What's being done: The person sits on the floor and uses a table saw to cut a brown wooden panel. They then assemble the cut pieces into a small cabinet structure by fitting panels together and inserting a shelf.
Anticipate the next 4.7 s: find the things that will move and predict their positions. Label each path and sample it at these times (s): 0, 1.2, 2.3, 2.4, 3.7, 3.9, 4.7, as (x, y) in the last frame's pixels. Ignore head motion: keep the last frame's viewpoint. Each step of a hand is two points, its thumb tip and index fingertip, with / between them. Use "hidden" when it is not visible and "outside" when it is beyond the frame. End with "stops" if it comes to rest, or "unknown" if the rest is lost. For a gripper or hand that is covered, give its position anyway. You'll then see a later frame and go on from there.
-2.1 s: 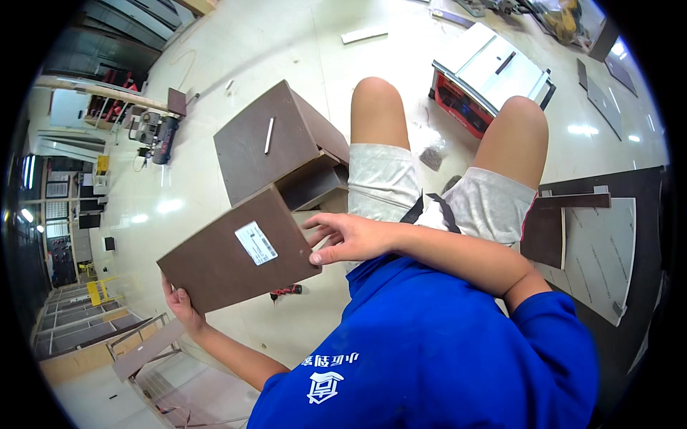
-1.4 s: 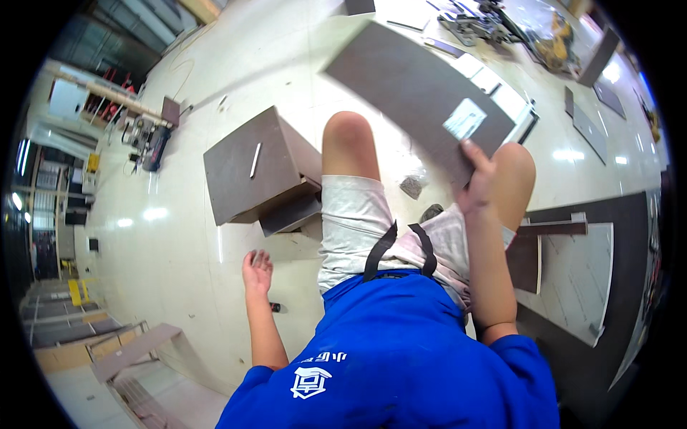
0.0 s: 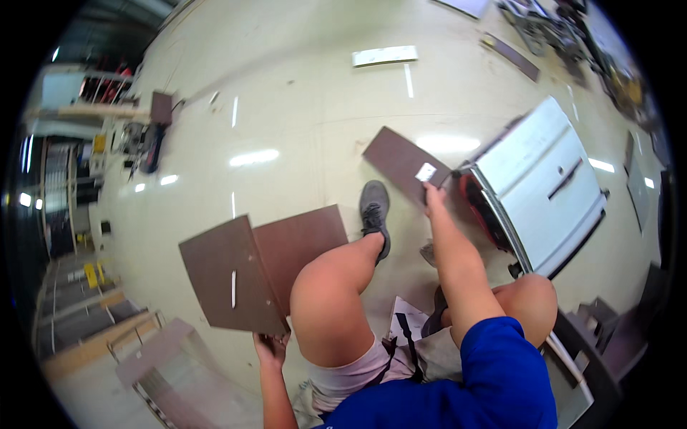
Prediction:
brown panel with white label: (406, 164) (388, 181) stops
plain brown shelf panel: (267, 359) (267, 359) (267, 359) (267, 359) (275, 259) (276, 260) (271, 271)
left hand: (254, 329)/(265, 322) (329, 356)/(338, 351) (326, 417)/(319, 408) (327, 418)/(320, 411) (256, 293)/(253, 286) (250, 283)/(241, 279) (237, 286)/(225, 284)
right hand: (422, 184)/(428, 183) (464, 252)/(448, 201) (248, 262)/(240, 240) (252, 258)/(244, 237) (331, 256)/(331, 247) (330, 255)/(332, 251) (318, 266)/(323, 260)

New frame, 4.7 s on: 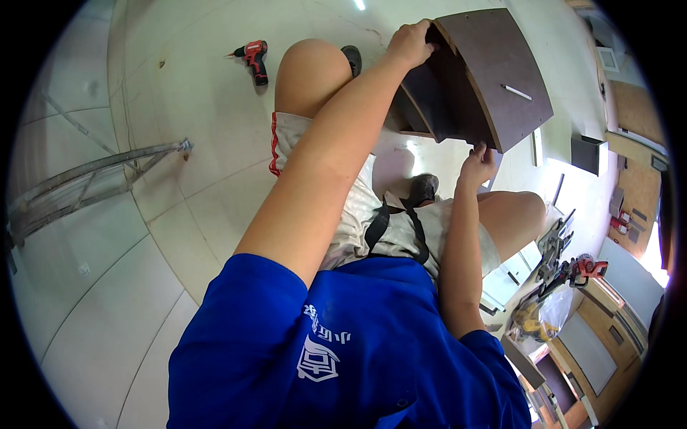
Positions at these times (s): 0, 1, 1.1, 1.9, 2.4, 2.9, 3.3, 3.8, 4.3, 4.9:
plain brown shelf panel: (462, 91) (431, 105) (431, 112) (426, 115) (421, 106) (414, 125) (381, 151) (382, 142) (372, 150) (378, 153)
left hand: (436, 47)/(426, 27) (393, 47)/(389, 45) (383, 50)/(382, 55) (360, 53)/(358, 58) (367, 55)/(366, 55) (353, 92)/(351, 88) (331, 116)/(328, 114) (345, 123)/(335, 118) (338, 141)/(331, 140) (333, 118)/(331, 120)
right hand: (483, 143)/(478, 142) (455, 161)/(454, 152) (458, 167)/(453, 155) (421, 145)/(427, 148) (414, 135)/(419, 137) (424, 152)/(415, 154) (392, 172)/(386, 174) (431, 152)/(426, 147) (553, 145)/(560, 140) (536, 87)/(530, 103)

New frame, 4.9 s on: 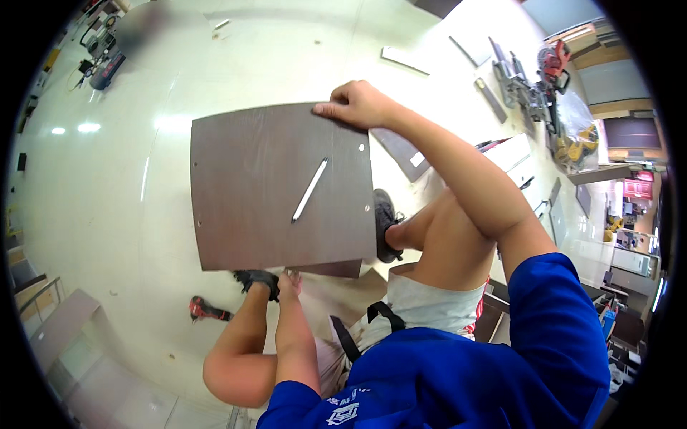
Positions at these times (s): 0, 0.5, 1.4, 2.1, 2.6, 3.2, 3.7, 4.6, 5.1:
brown U-shaped cabinet frame: (282, 188) (277, 186) (286, 189) (294, 224) (306, 255) (303, 275) (285, 213) (290, 210) (275, 203)
white pen: (309, 190) (309, 190) (371, 71) (349, 138) hidden hidden hidden (342, 179) (316, 198)
left hand: (282, 271)/(283, 269) (177, 169)/(183, 172) (268, 132)/(246, 122) (275, 217)/(230, 196) (276, 258)/(234, 250) (266, 279)/(233, 264) (246, 210)/(220, 192) (273, 232)/(260, 230) (275, 260)/(272, 269)
right hand: (313, 110)/(338, 113) (319, 82)/(320, 91) (372, 85)/(366, 82) (345, 131)/(350, 140) (358, 268)/(349, 270) (344, 232)/(337, 230) (359, 185)/(353, 185) (327, 190)/(335, 187) (307, 200)/(317, 199)

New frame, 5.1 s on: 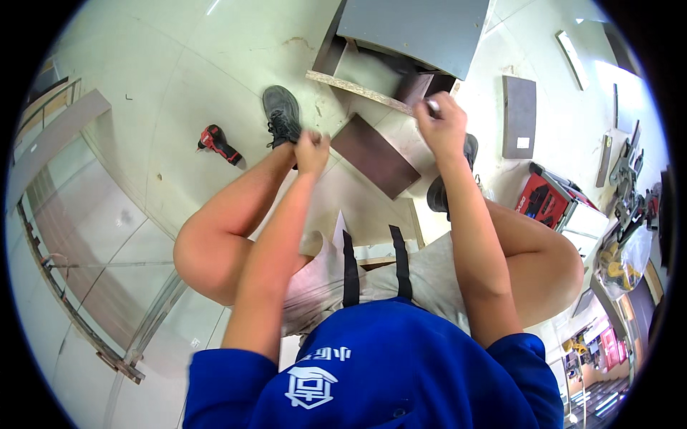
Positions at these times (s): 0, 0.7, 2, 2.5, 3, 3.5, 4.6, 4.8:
plain brown shelf panel: (375, 156) (384, 148) (388, 112) stops
brown U-shaped cabinet frame: (381, 77) (384, 88) (381, 130) (370, 146) (371, 149) (371, 152) (369, 132) (376, 137)
white pen: (433, 106) (406, 119) (378, 177) (360, 197) (369, 162) hidden outside (512, 41)
small grey open box: (413, 30) (413, 30) (413, 30) (413, 30) (413, 30) (413, 30) outside outside
left hand: (331, 133)/(321, 139) (369, 153)/(367, 162) (350, 137)/(370, 136) (336, 146)/(355, 146) (307, 163)/(319, 152) (339, 163)/(334, 158) (337, 171)/(328, 164) (337, 171)/(330, 164)
right hand: (421, 101)/(431, 108) (413, 123)/(419, 120) (393, 178)/(396, 176) (371, 200)/(376, 197) (372, 169)/(389, 166) (438, 127)/(451, 132) outside (491, 31)/(501, 47)

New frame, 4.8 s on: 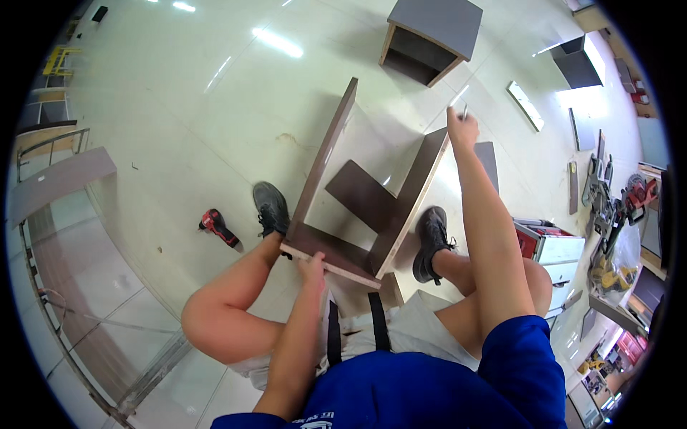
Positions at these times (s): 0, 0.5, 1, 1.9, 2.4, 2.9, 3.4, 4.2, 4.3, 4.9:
brown U-shaped cabinet frame: (354, 220) (365, 231) (367, 232) (355, 223) (354, 221) (344, 216) (360, 216) stops
white pen: (465, 112) (466, 151) (465, 188) hidden hidden (396, 241) (400, 236) (401, 224) stops
left hand: (323, 251)/(316, 246) (328, 235)/(325, 234) (329, 239)/(325, 235) (324, 157)/(320, 166) (333, 166)/(332, 176) (331, 156)/(330, 168) (384, 167)/(383, 164) (396, 214)/(397, 218) stops
right hand: (446, 108)/(457, 120) (451, 199)/(453, 205) (451, 189)/(459, 194) (412, 231)/(405, 233) (400, 232)/(399, 226) (391, 236)/(386, 234) (395, 232)/(392, 228) (399, 221)/(397, 216) stops

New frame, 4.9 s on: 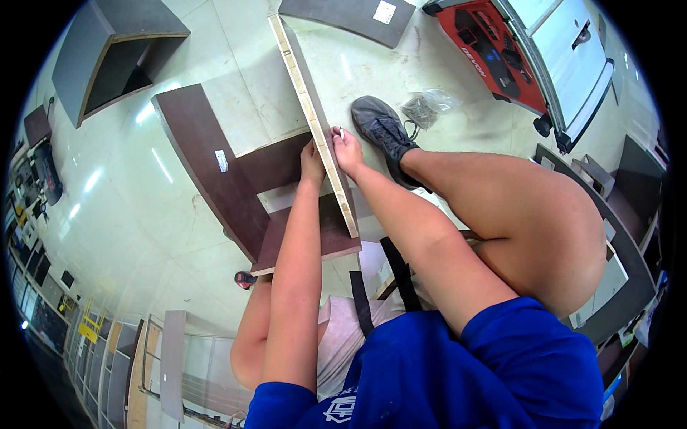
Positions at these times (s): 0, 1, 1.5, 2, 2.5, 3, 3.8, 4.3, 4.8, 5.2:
white pen: (341, 134) (340, 135) (345, 136) (352, 158) (354, 162) (353, 162) (351, 161) (352, 161) (356, 155) (351, 154)
left hand: (321, 140)/(328, 138) (321, 144)/(325, 140) (321, 144)/(327, 140) (320, 146)/(325, 141) (320, 147)/(325, 142) (319, 148)/(324, 143) (321, 151)/(325, 144) (320, 149)/(324, 142) (320, 155)/(329, 155) (324, 159)/(329, 158)
right hand: (335, 135)/(334, 128) (335, 136)/(333, 130) (338, 137)/(334, 133) (347, 159)/(342, 156) (348, 165)/(345, 164) (348, 165)/(345, 163) (347, 163)/(344, 159) (347, 162)/(343, 159) (350, 156)/(345, 153) (346, 156)/(342, 151)

